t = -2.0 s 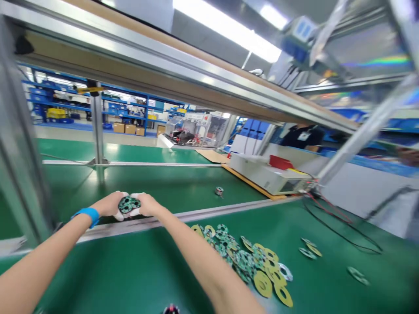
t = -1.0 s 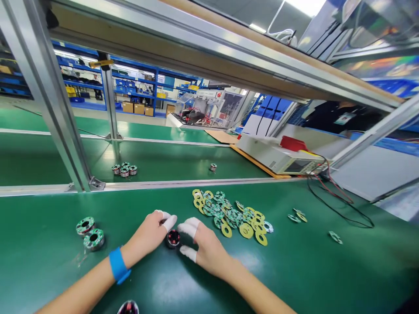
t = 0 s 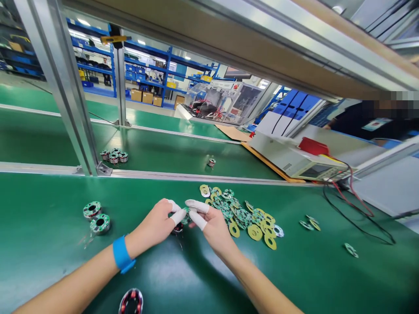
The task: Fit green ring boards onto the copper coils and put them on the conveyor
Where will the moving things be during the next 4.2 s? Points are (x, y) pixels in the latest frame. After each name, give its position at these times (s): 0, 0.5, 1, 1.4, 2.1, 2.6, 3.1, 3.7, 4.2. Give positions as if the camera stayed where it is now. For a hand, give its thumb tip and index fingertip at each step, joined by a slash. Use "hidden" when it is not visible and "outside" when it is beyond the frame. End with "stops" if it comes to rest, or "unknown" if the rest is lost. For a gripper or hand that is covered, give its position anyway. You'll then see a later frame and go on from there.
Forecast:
green ring board: (186, 214) (196, 211) (179, 222) (179, 222) (178, 222) (180, 223) (180, 223) (179, 228) (180, 228)
left hand: (183, 210)/(181, 224) (187, 233)/(176, 216) (174, 229)/(170, 226) (175, 230)/(170, 226) (173, 229)/(171, 226) (182, 229)/(171, 229) (188, 240)/(176, 223) (189, 234)/(183, 232) (187, 236)/(183, 231)
right hand: (189, 211)/(182, 204) (193, 219)/(193, 211) (178, 232)/(177, 218) (178, 229)/(177, 216) (179, 227)/(178, 215) (179, 230)/(174, 218) (185, 216)/(183, 216) (187, 222)/(186, 230) (187, 223)/(187, 231)

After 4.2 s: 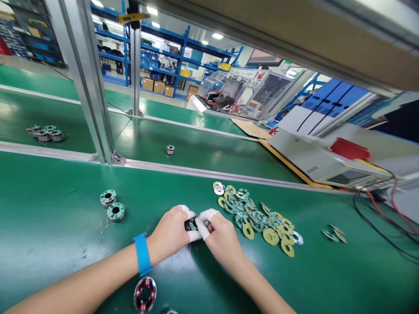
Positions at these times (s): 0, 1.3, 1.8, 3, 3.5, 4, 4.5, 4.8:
copper coil: (191, 226) (198, 227) (191, 227) (198, 230) (197, 228) (192, 230) (167, 200) (154, 185)
green ring board: (192, 224) (198, 224) (194, 225) (199, 227) (197, 226) (194, 227) (168, 197) (154, 181)
copper coil: hidden hidden hidden hidden hidden hidden (197, 250) (193, 232)
left hand: (200, 232)/(196, 227) (189, 237)/(190, 242) (199, 244)/(189, 225) (191, 238)/(186, 247) (188, 238)/(189, 246) (195, 242)/(195, 225) (169, 206)/(178, 187) (190, 250)/(203, 227)
right hand: (200, 219)/(200, 228) (198, 234)/(190, 216) (197, 236)/(192, 215) (193, 239)/(194, 223) (201, 238)/(195, 222) outside (200, 265)/(190, 244) (196, 242)/(192, 224)

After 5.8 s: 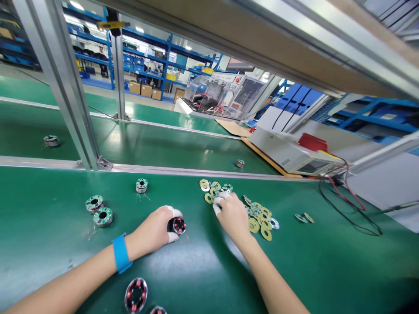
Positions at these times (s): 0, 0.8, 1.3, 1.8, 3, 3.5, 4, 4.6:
copper coil: (178, 225) (179, 226) (179, 227) (179, 227) (178, 222) (180, 228) (182, 233) (179, 226)
green ring board: hidden (193, 216) (191, 216) (192, 214) (198, 238) (196, 246) stops
left hand: (176, 235)/(182, 223) (162, 231)/(184, 219) (163, 227)/(182, 213) (164, 224)/(182, 210) (187, 228)/(180, 221) (176, 220)/(177, 231) (175, 219)/(176, 230) (189, 229)/(180, 216)
right hand: (218, 202)/(213, 205) (198, 212)/(197, 203) (198, 222)/(197, 206) (195, 220)/(189, 211) (200, 244)/(195, 233) (183, 222)/(184, 227) (186, 221)/(186, 230) (199, 235)/(195, 223)

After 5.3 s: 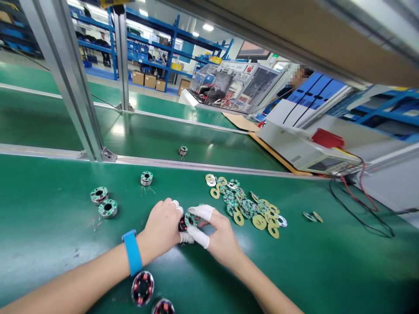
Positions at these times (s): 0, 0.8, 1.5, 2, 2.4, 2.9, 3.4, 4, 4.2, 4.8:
left hand: (190, 230)/(178, 221) (186, 228)/(177, 222) (183, 229)/(177, 223) (187, 231)/(177, 222) (189, 229)/(177, 222) (182, 227)/(178, 221) (185, 236)/(179, 219) (181, 238)/(184, 235) (176, 230)/(184, 234) (193, 244)/(193, 219)
right hand: (190, 226)/(188, 214) (187, 229)/(185, 213) (186, 228)/(185, 212) (187, 228)/(185, 213) (188, 228)/(185, 214) (186, 227)/(183, 219) (189, 233)/(185, 214) (191, 233)/(183, 218) (195, 231)/(188, 215) (200, 216)/(197, 215)

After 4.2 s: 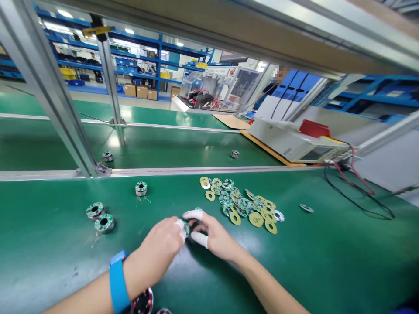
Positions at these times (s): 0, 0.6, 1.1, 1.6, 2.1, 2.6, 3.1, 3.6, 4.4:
copper coil: (185, 231) (183, 233) (185, 233) (150, 198) stops
green ring board: (186, 229) (186, 231) (186, 231) (150, 195) (146, 194) stops
copper coil with green board: (105, 223) (105, 223) (105, 223) (122, 228) (140, 232) (168, 233) (171, 236) stops
left hand: (173, 237)/(182, 241) (190, 249)/(189, 224) (192, 245)/(189, 236) (147, 210)/(147, 188) (141, 235)/(141, 234) (169, 246)/(168, 229) (179, 251)/(174, 238) stops
right hand: (190, 236)/(183, 221) (193, 220)/(192, 219) (189, 226)/(190, 233) (189, 225)/(187, 220) (179, 236)/(177, 235) (173, 241)/(177, 237) (171, 247)/(172, 229) (177, 242)/(172, 230) (175, 250)/(171, 232)

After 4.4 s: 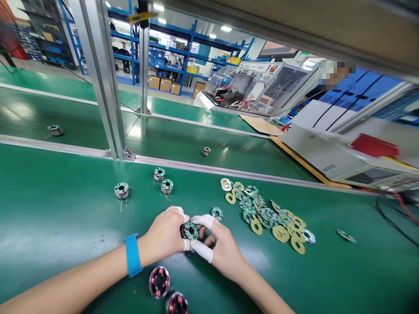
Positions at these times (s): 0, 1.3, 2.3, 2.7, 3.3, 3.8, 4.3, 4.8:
left hand: (193, 246)/(189, 233) (179, 230)/(186, 231) (185, 243)/(178, 235) (184, 243)/(179, 235) (185, 244)/(179, 239) (183, 240)/(180, 239) (186, 240)/(181, 242) (182, 239)/(181, 242)
right hand: (192, 242)/(189, 225) (191, 243)/(188, 226) (190, 240)/(185, 224) (192, 240)/(185, 225) (187, 241)/(186, 228) (190, 241)/(187, 229) (186, 243)/(186, 233) (185, 243)/(186, 235)

